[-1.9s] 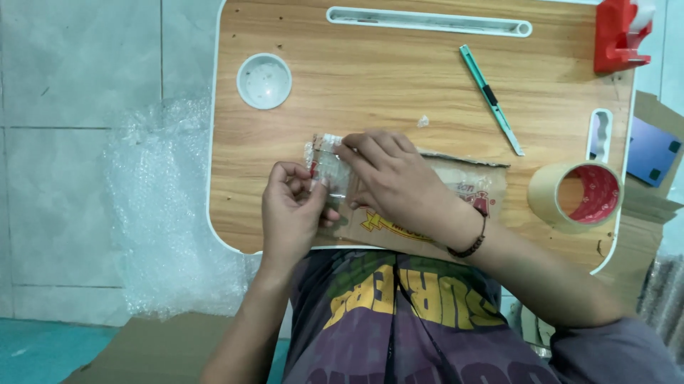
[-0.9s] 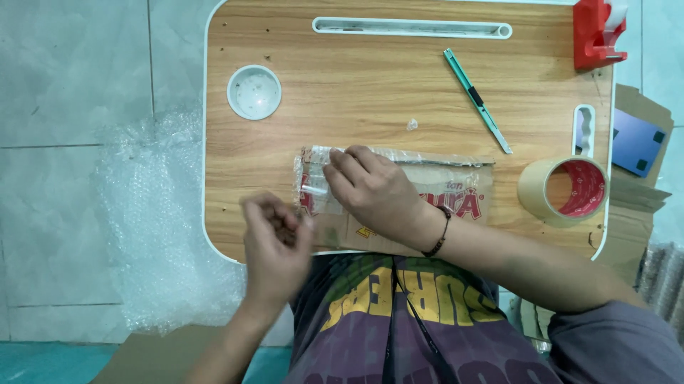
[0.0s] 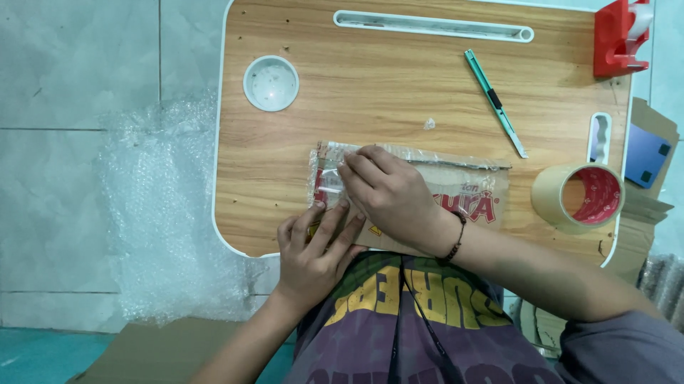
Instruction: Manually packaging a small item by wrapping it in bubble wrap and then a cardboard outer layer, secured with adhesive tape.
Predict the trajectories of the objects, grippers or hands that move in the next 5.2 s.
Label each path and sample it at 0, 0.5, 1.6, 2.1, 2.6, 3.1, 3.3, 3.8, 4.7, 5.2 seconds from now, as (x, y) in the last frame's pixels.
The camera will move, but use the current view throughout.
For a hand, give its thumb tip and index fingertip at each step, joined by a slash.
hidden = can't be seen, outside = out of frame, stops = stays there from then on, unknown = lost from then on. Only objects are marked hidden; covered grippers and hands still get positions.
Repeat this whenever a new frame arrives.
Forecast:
left hand: (367, 240)/(363, 215) (369, 240)/(365, 214) (369, 239)/(365, 214) (369, 240)/(366, 213) (369, 241)/(363, 215) (364, 237)/(353, 222) (358, 232)/(349, 232) (371, 252)/(331, 181) (391, 250)/(363, 142) (412, 190)/(415, 140)
right hand: (340, 175)/(341, 167) (341, 178)/(340, 170) (346, 176)/(333, 160) (351, 170)/(333, 159) (344, 189)/(327, 166) (344, 208)/(318, 175) (351, 233)/(322, 194) (373, 247)/(369, 182) (409, 244)/(416, 157) (458, 194)/(465, 146)

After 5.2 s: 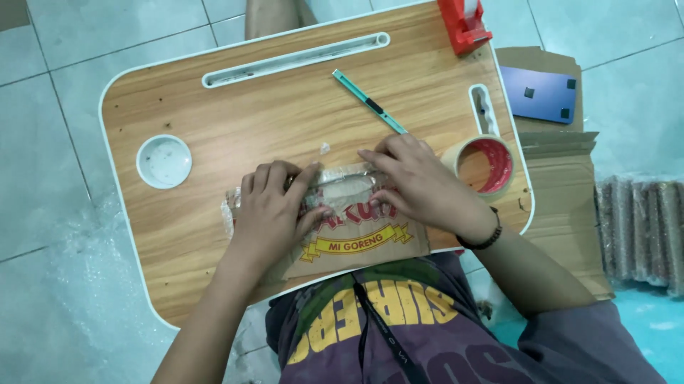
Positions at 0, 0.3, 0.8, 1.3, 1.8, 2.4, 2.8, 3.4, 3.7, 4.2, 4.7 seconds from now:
printed brown cardboard package: (326, 224) (319, 227) (320, 230) (325, 230) (324, 230) (322, 230) (322, 229) (323, 225) (321, 228) (319, 232) (315, 233)
left hand: (329, 213)/(316, 168) (320, 210)/(308, 177) (323, 205)/(301, 181) (322, 206)/(302, 179) (323, 206)/(303, 179) (320, 204)/(311, 178) (322, 201)/(312, 178) (322, 191)/(316, 169) (333, 196)/(325, 168) (334, 191)/(323, 176) (336, 190)/(320, 181)
right hand: (372, 202)/(361, 159) (362, 203)/(356, 167) (355, 190)/(348, 168) (358, 183)/(351, 173) (358, 183)/(353, 179) (354, 186)/(339, 161) (347, 186)/(343, 170) (348, 185)/(344, 162) (348, 186)/(342, 158) (345, 188)/(346, 171) (347, 200)/(349, 170)

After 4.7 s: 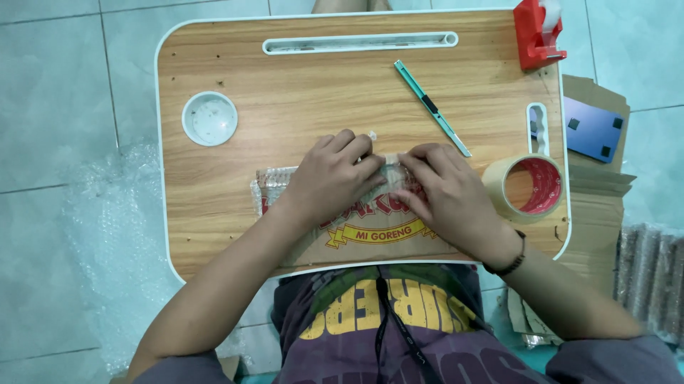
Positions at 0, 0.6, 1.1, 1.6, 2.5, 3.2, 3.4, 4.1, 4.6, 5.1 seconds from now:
printed brown cardboard package: (354, 212) (350, 212) (326, 205) stops
teal utility knife: (432, 108) (432, 108) (432, 108) (432, 108) (432, 108) (432, 108) (428, 111) (437, 109) (430, 99) (471, 98)
left hand: (386, 173)/(373, 161) (381, 166)/(373, 154) (382, 241)/(381, 225) (392, 262)/(393, 243) (362, 239)/(358, 213) (355, 238)/(351, 214) stops
right hand: (396, 185)/(403, 156) (414, 204)/(420, 184) (507, 239)/(513, 231) (490, 263)/(502, 257) (525, 149)/(538, 144) (467, 126)/(476, 100) (448, 141)/(465, 121) (445, 110)/(451, 92) (447, 79)/(449, 77) (485, 122)/(505, 113)

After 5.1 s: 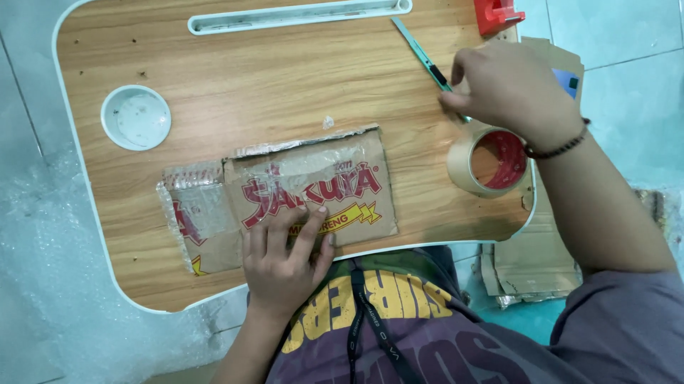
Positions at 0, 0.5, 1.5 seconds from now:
left hand: (326, 229)/(319, 206) (323, 228)/(316, 204) (354, 290)/(352, 261)
right hand: (448, 92)/(467, 80) (525, 110)/(534, 104) (447, 300)/(426, 252)

